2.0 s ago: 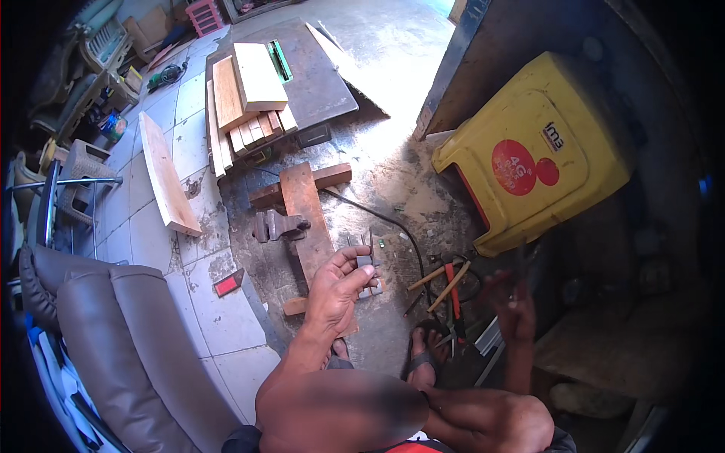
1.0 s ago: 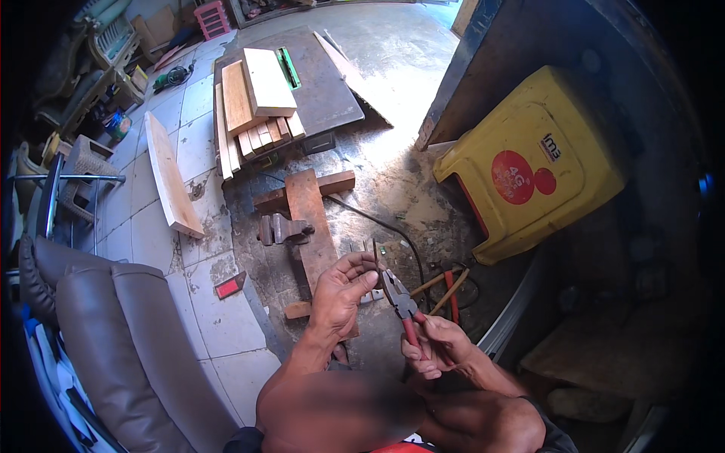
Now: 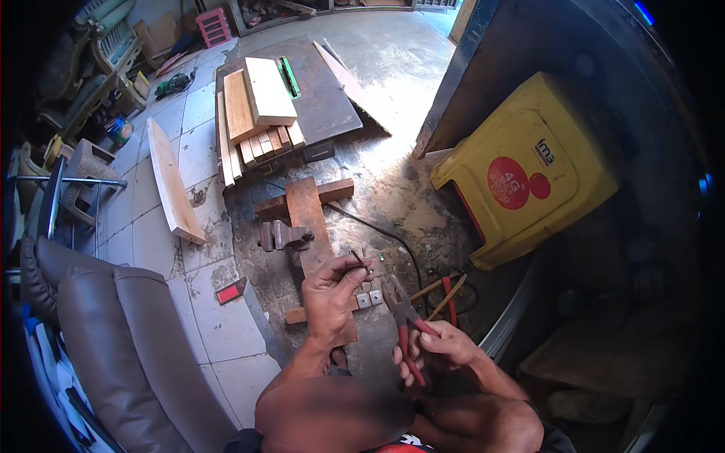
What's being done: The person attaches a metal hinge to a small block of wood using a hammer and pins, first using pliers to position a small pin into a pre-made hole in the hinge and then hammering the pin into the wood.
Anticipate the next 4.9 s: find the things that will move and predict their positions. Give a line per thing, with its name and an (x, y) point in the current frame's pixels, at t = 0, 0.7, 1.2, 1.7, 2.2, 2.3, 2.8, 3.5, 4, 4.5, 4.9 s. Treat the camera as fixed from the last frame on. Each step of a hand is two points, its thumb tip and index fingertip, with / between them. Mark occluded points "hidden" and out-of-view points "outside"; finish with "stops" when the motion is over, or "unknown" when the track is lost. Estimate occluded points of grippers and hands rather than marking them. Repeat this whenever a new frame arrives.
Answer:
red-handled pliers: (407, 319) (404, 315) (402, 301) (422, 313) (412, 306) (413, 308) (410, 310) (417, 303) (408, 305) (404, 309) (408, 314)
small metal hinge plate: (364, 268) (377, 275) (384, 267) (362, 266) (375, 279) (377, 279) (377, 283) (373, 276) (371, 276) (371, 284) (361, 280)
thin metal pin: (357, 257) (385, 280) (389, 257) (365, 245) (380, 260) (382, 261) (381, 265) (375, 255) (373, 260) (374, 268) (363, 261)
left hand: (361, 271)/(362, 259) (366, 276)/(371, 266) (381, 281)/(381, 258) (357, 262)/(361, 253) (370, 274)/(373, 264) (371, 275)/(374, 265) (371, 279)/(374, 270) (368, 278)/(366, 265) (365, 288)/(368, 272) (363, 297)/(367, 281) (354, 285)/(354, 272)
right hand: (423, 333)/(413, 351) (421, 331)/(405, 348) (405, 317)/(394, 339) (419, 332)/(405, 333) (413, 330)/(418, 314) (413, 331)/(419, 317) (408, 332)/(416, 321) (418, 325)/(425, 308) (412, 323)/(419, 308) (409, 324)/(418, 315) (410, 333)/(418, 322)

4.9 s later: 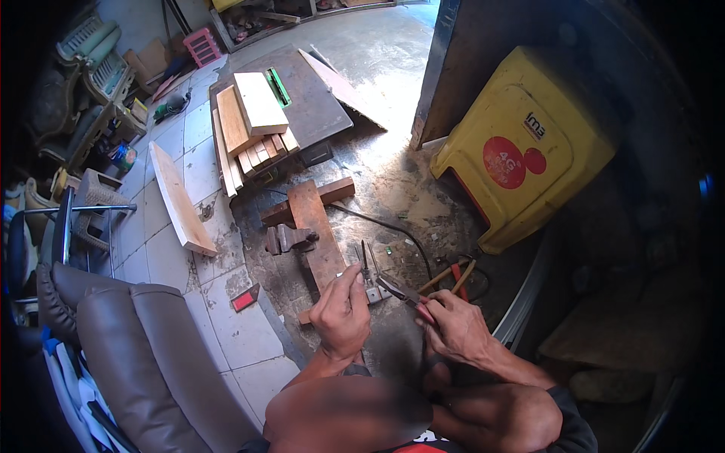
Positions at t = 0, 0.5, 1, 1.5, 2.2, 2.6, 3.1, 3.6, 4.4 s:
red-handled pliers: (415, 302) (397, 311) (396, 312) (400, 312) (402, 313) (414, 308) (432, 314) (432, 314) hidden
yellow-handled nippers: (451, 277) (451, 277) (451, 277) (451, 277) (451, 277) (451, 277) (451, 277) (482, 260) (393, 293)
small metal hinge plate: (364, 272) (365, 271) (362, 272) (367, 274) (374, 276) (351, 281) (359, 281) (361, 277) (369, 276)
thin metal pin: (364, 254) (366, 264) (358, 261) (364, 261) (378, 268) (344, 262) (364, 269) (371, 258) (373, 257)
left hand: (357, 278)/(356, 265) (360, 282)/(358, 267) (355, 282)/(353, 269) (360, 286)/(361, 275) (366, 288)/(368, 274) (343, 280)/(342, 271) (357, 278)/(357, 268) stops
right hand: (419, 322)/(426, 311) (413, 325)/(404, 347) (409, 322)/(404, 346) (419, 313)/(418, 342) (418, 315)/(410, 339) (411, 322)/(417, 318) (455, 285)/(465, 282) (485, 293)/(491, 254) (404, 317)/(396, 269)

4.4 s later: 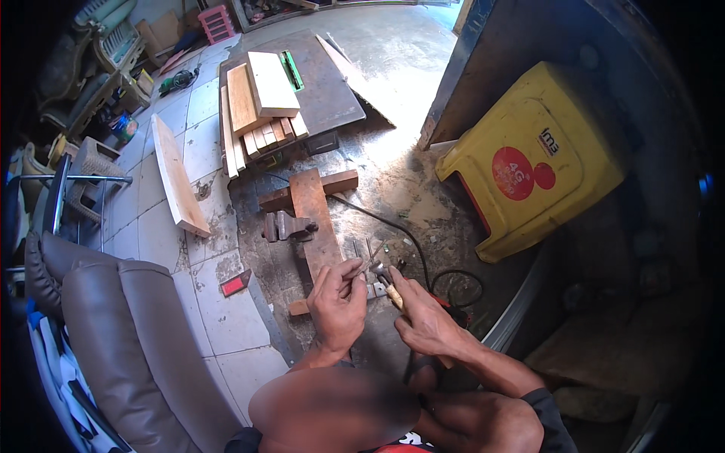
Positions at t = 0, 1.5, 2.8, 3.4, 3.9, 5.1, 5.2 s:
yellow-handled nippers: (393, 293) (395, 297) (470, 292) (470, 292) (470, 292) (450, 283) (449, 282)
small metal hinge plate: (368, 273) (372, 275) (400, 277) (411, 273) (411, 274) (372, 268) (370, 268)
thin metal pin: (375, 254) (383, 260) (402, 261) (413, 266) (408, 257) (380, 273) (379, 275)
left hand: (359, 279)/(355, 259) (364, 279)/(363, 267) (397, 274)/(398, 272) (406, 274)/(408, 268) (405, 268)/(407, 268) (371, 271)/(370, 265) (369, 271)/(369, 265)
right hand: (400, 318)/(396, 269) (405, 320)/(397, 274) (410, 284)/(417, 279) (416, 284)/(422, 277) (417, 285)/(413, 297) (448, 295)/(459, 275) (446, 295)/(457, 274)

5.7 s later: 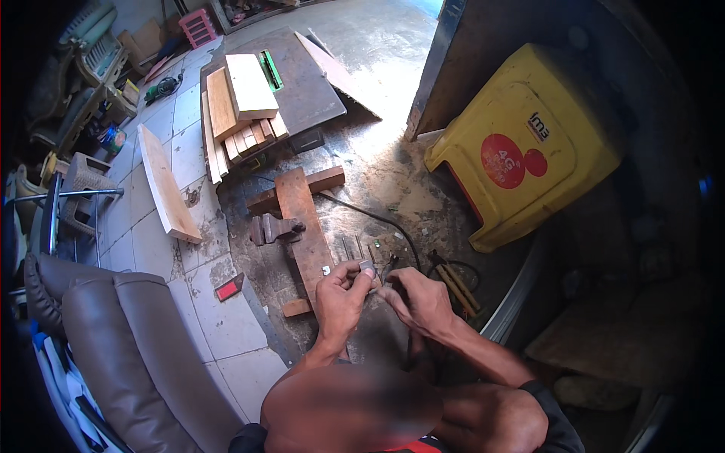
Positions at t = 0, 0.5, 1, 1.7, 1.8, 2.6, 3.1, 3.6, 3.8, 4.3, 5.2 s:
red-handled pliers: (416, 310) (416, 310) (416, 310) (416, 310) (416, 310) (413, 308) (412, 302) (383, 309) (382, 305) (374, 296) (365, 326)
yellow-handled nippers: (457, 287) (457, 287) (457, 287) (448, 273) (445, 274) stops
small metal hinge plate: (367, 268) (364, 274) (366, 276) (336, 261) (332, 262) (344, 270) (346, 269) (334, 267) (331, 268) (334, 262) (337, 268)
thin metal pin: (377, 281) (377, 276) (381, 289) (392, 345) (392, 345) hidden hidden hidden hidden hidden hidden
left hand: (368, 270)/(370, 267) (369, 273)/(377, 272) (360, 273)/(369, 269) (331, 262)/(346, 255) (329, 262)/(346, 253) (345, 270)/(357, 266) (341, 270)/(349, 260) (333, 269)/(334, 260) (331, 267)/(335, 258) (337, 266)/(334, 250) (335, 273)/(338, 254)
right hand: (387, 295)/(395, 278) (383, 289)/(389, 298) (386, 299)/(395, 307) (432, 298)/(438, 286) (445, 291)/(452, 278) (422, 292)/(422, 271) (412, 316)/(417, 300) (411, 334)/(405, 321) (411, 331)/(398, 315) (403, 315)/(394, 291) (397, 343)/(382, 335)

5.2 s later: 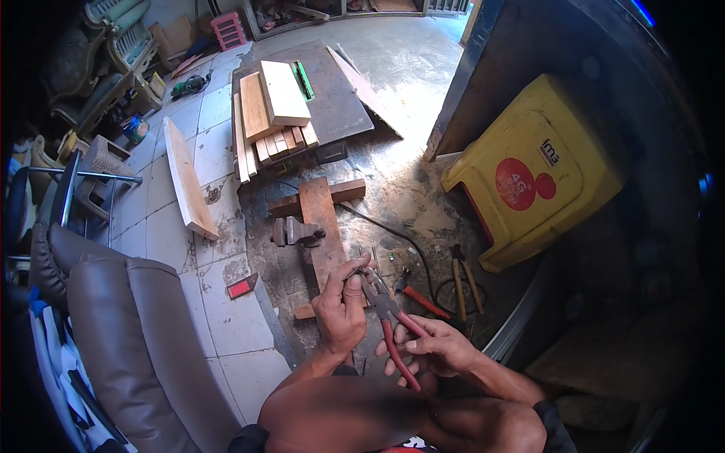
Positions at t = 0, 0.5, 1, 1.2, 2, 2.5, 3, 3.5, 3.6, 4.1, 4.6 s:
red-handled pliers: (391, 316) (388, 315) (389, 316) (390, 316) (394, 316) (407, 289) (408, 291) (406, 298) (406, 298) (407, 287) (391, 313)
small metal hinge plate: (358, 272) (357, 274) (359, 275) (360, 275) (356, 279) (354, 281) (357, 283) (355, 287) (354, 286) (349, 268) (355, 272)
left hand: (355, 276)/(360, 259) (352, 278)/(358, 264) (354, 280)/(357, 267) (355, 281)/(358, 268) (348, 273)/(348, 265) (350, 283)/(354, 279) (355, 286)/(358, 283) (353, 287)/(355, 284) (351, 287)/(353, 282) (342, 275)/(343, 262) (346, 277)/(346, 262)
right hand: (409, 346)/(394, 339) (416, 356)/(390, 335) (416, 358)/(397, 339) (416, 360)/(397, 341) (417, 353)/(395, 335) (437, 316)/(423, 291) (447, 315)/(427, 289) (441, 319)/(439, 302) (437, 320)/(437, 304) (436, 315)/(429, 288) (409, 336)/(388, 350)

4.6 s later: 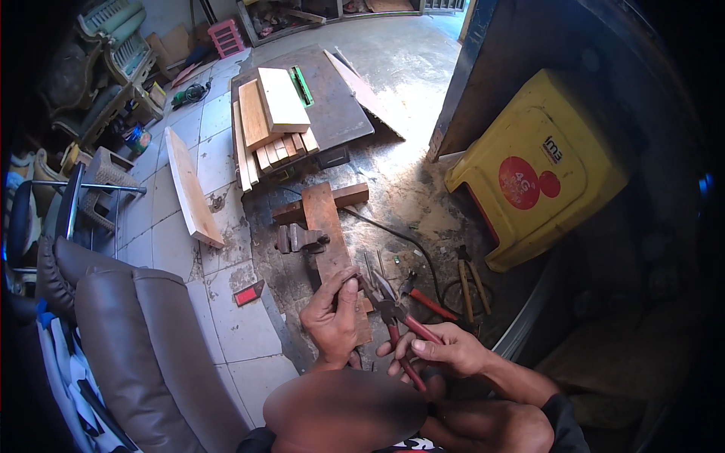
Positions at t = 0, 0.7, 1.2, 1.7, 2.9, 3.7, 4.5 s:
red-handled pliers: (397, 317) (407, 332) (407, 320) (402, 319) (397, 323) (407, 321) (415, 307)
small metal hinge plate: (359, 277) (368, 295) (367, 280) (368, 277) (366, 283) (362, 286) (370, 292)
left hand: (350, 283)/(350, 268) (360, 294)/(367, 288) (359, 281)/(363, 273) (360, 285)/(360, 271) (357, 292)/(357, 279) (353, 289)/(354, 278) (368, 293)/(373, 279)
right hand: (414, 342)/(393, 355) (426, 345)/(408, 360) (432, 338)/(414, 359) (427, 337)/(413, 365) (420, 344)/(412, 371) (422, 347)/(400, 362) (427, 330)/(425, 313)

